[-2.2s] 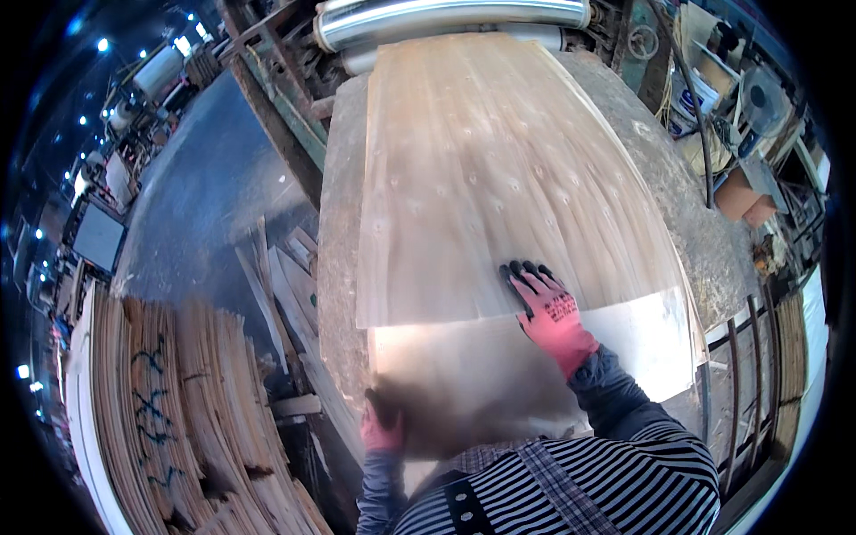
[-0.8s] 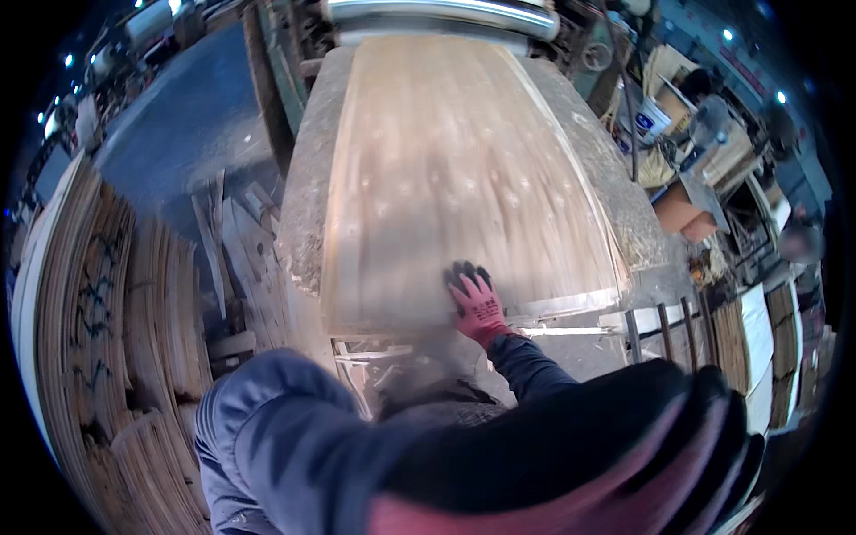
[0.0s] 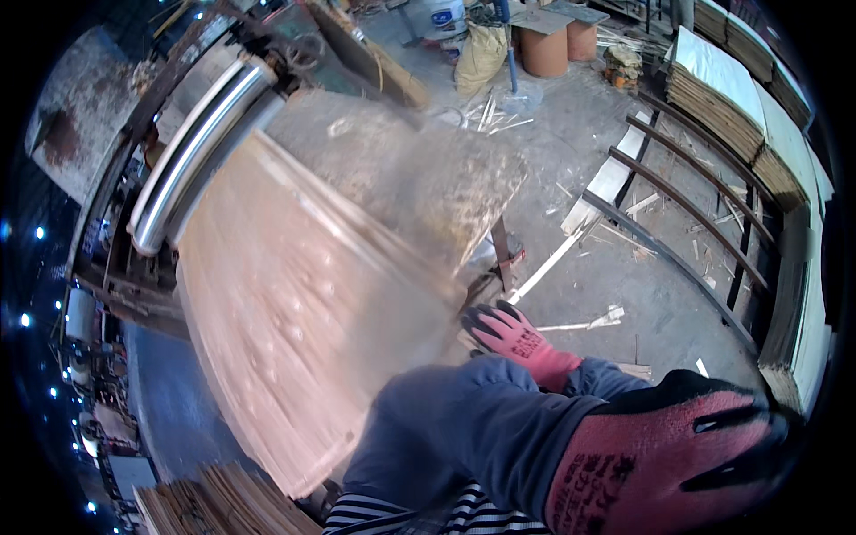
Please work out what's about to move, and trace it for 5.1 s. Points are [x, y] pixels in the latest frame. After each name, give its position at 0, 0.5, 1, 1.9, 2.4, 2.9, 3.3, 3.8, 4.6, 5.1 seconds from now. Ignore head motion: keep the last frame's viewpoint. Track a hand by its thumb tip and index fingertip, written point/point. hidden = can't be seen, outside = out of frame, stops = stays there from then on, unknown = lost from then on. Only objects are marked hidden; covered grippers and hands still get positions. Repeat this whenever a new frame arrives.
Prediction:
long dark metal lever: [313, 64] [335, 45] [289, 95] [300, 90] [293, 53] [268, 88] [261, 98] [256, 95] [232, 93] [236, 90]
left hand: outside/[734, 505] [469, 134]/[436, 119] [405, 154]/[385, 169] [434, 134]/[420, 146] [424, 121]/[420, 133] [425, 126]/[423, 138] [410, 138]/[411, 149] [392, 146]/[396, 154] [391, 144]/[396, 146] [402, 145]/[405, 146]
right hand: [484, 360]/[474, 328] [626, 228]/[630, 210] [576, 97]/[571, 91] [362, 36]/[348, 42] [304, 33]/[302, 42] [288, 60]/[290, 65] [286, 72]/[289, 76] [294, 81]/[296, 86] [244, 69]/[237, 77] [246, 61]/[240, 68]

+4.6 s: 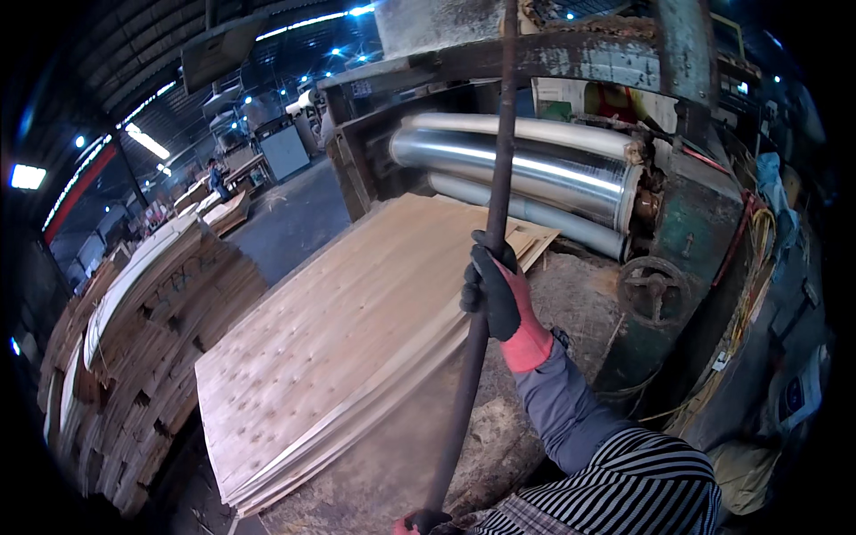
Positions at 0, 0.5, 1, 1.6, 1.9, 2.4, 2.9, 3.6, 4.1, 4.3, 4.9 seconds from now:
long dark metal lever: [498, 221] [515, 223] [529, 223] [527, 219] [528, 221] [526, 225] [518, 227] [512, 248] [482, 274] [469, 297] [456, 311]
left hand: [428, 510]/[436, 511] [442, 517]/[450, 516] [465, 528]/[471, 524] [451, 527]/[453, 519] [455, 527]/[457, 520] [450, 525]/[453, 516] [447, 522]/[452, 517] [454, 534]/[466, 534] outside outside outside
right hand: [482, 251]/[478, 237] [509, 238]/[503, 228] [525, 242]/[522, 239] [523, 252]/[522, 248] [524, 255]/[525, 250] [519, 253]/[520, 251] [510, 254]/[509, 251] [496, 270]/[496, 260] [462, 327]/[469, 327] [446, 345]/[455, 343] [424, 375]/[427, 357]

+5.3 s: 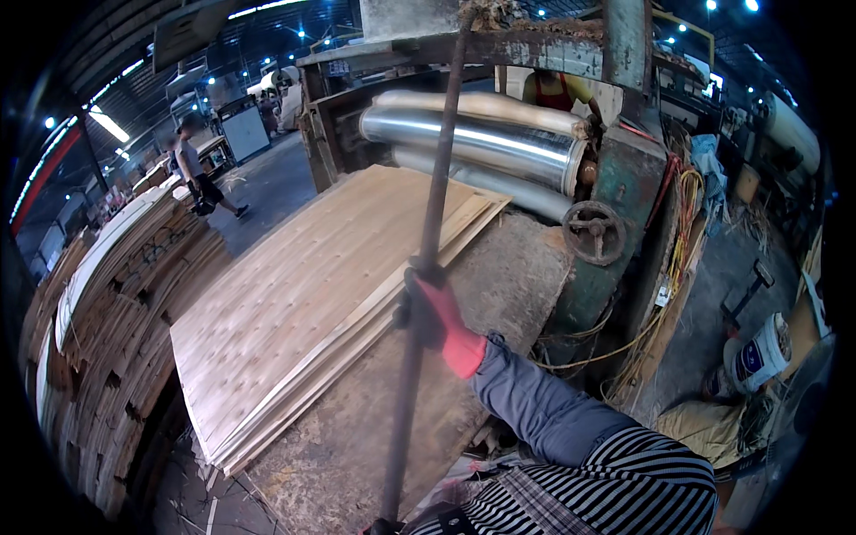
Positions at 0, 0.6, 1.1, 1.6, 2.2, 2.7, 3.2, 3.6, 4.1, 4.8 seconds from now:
long dark metal lever: [432, 234] [440, 296] [503, 323] [544, 291] stops
brown streaked veneer sheet: [310, 281] [310, 281] [310, 281] [310, 281] [310, 281] [310, 281] [310, 281] [310, 281] [310, 281] [306, 323]
left hand: [383, 514]/[382, 518] outside [404, 499]/[393, 483] outside unknown
right hand: [410, 272]/[410, 265] [415, 340]/[413, 331] [511, 265]/[507, 252] [559, 305]/[540, 293] [297, 491]/[287, 466] [212, 466]/[204, 444] [178, 385]/[176, 362] [210, 376]/[219, 359] [202, 384]/[213, 369] [173, 373]/[174, 362]

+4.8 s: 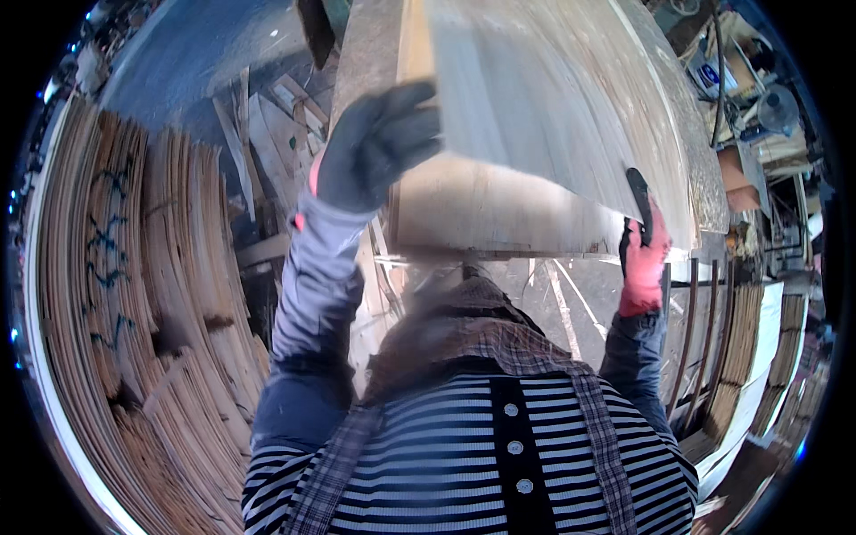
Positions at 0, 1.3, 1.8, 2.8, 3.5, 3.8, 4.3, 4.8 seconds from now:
brown streaked veneer sheet: [548, 67] [530, 17] [539, 36] [548, 36] [553, 34] [556, 34] [558, 31] [563, 29]
left hand: [374, 103]/[419, 89] [395, 224]/[377, 211] [386, 233]/[370, 204] [383, 224]/[368, 195] stops
right hand: [631, 225]/[645, 193] [556, 183]/[555, 153] [538, 227]/[546, 198] [535, 224]/[548, 189] stops

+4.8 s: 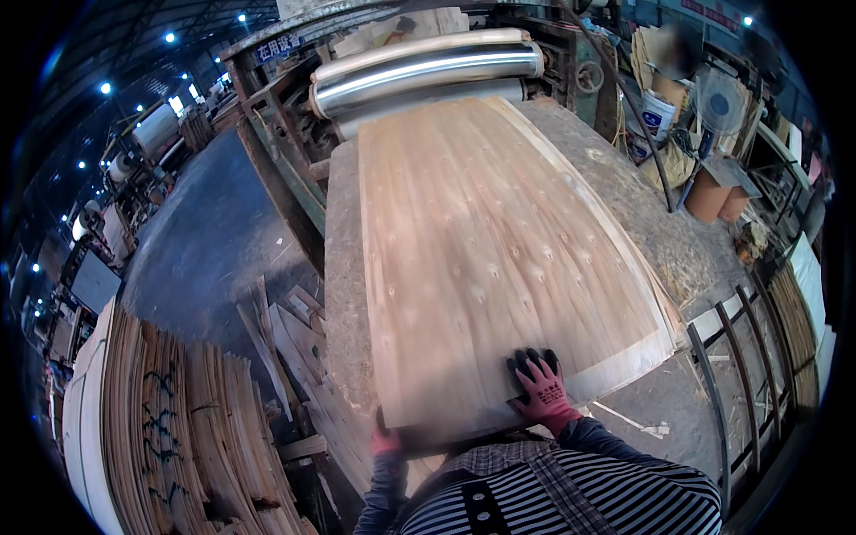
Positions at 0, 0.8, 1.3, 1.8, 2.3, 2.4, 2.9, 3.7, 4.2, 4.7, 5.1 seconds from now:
brown streaked veneer sheet: [481, 230] [474, 230] [472, 222] [454, 179] [435, 139] [435, 139] hidden hidden hidden hidden hidden
pale veneer sheet with gray marks: [478, 241] [478, 241] [478, 241] [478, 241] [478, 241] [478, 241] [493, 292] [450, 169] [427, 128] hidden hidden
plain tan veneer sheet: hidden hidden hidden hidden hidden hidden [423, 259] [423, 259] [423, 259] [398, 383] [422, 256]
left hand: [391, 427]/[374, 406] [399, 421]/[378, 410] [398, 424]/[381, 419] [396, 425]/[383, 415] [393, 423]/[378, 412] [394, 422]/[387, 409] [438, 467]/[444, 431] [437, 426]/[420, 408] [449, 418]/[445, 400] [432, 457]/[446, 432] [423, 424]/[386, 405]
right hand: [512, 402]/[517, 370] [515, 404]/[519, 369] [524, 400]/[521, 364] [507, 320]/[502, 290] [472, 300]/[469, 269] [496, 370]/[489, 339] [602, 424]/[599, 395] [485, 255]/[488, 233] [541, 407]/[544, 367] [565, 484]/[571, 445] [508, 358]/[507, 328]

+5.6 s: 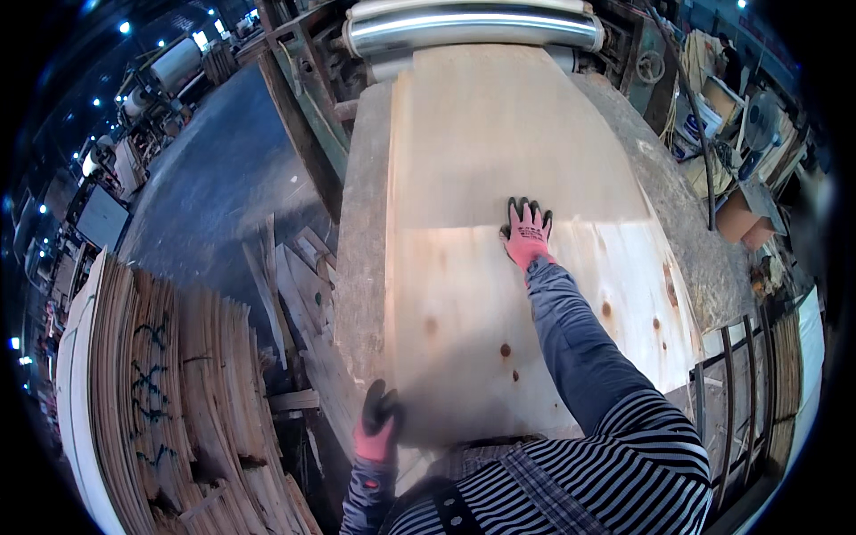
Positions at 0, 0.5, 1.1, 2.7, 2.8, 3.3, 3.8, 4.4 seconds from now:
plain tan veneer sheet: [502, 120] [487, 94] hidden hidden hidden hidden hidden hidden
pale veneer sheet with dark knots: [508, 281] [537, 243] [520, 228] hidden hidden hidden hidden hidden
smooth cream veneer sheet: hidden hidden [466, 427] [473, 307] [484, 248] [511, 126] [466, 118] hidden
cream veneer sheet with small knots: hidden hidden hidden [409, 340] [409, 340] [409, 340] [525, 255] [505, 259]
left hand: [397, 412]/[379, 390] [438, 412]/[451, 393] [407, 411]/[393, 381] [436, 417]/[410, 391] [433, 401]/[400, 376] [426, 409]/[395, 382] [457, 383]/[458, 368] [424, 412]/[398, 383]
right hand: [501, 235]/[509, 207] [538, 432]/[546, 389] [556, 402]/[558, 371] [560, 432]/[566, 399] [557, 385]/[557, 350] [509, 231]/[516, 201] [533, 435]/[541, 388] [554, 433]/[554, 398]

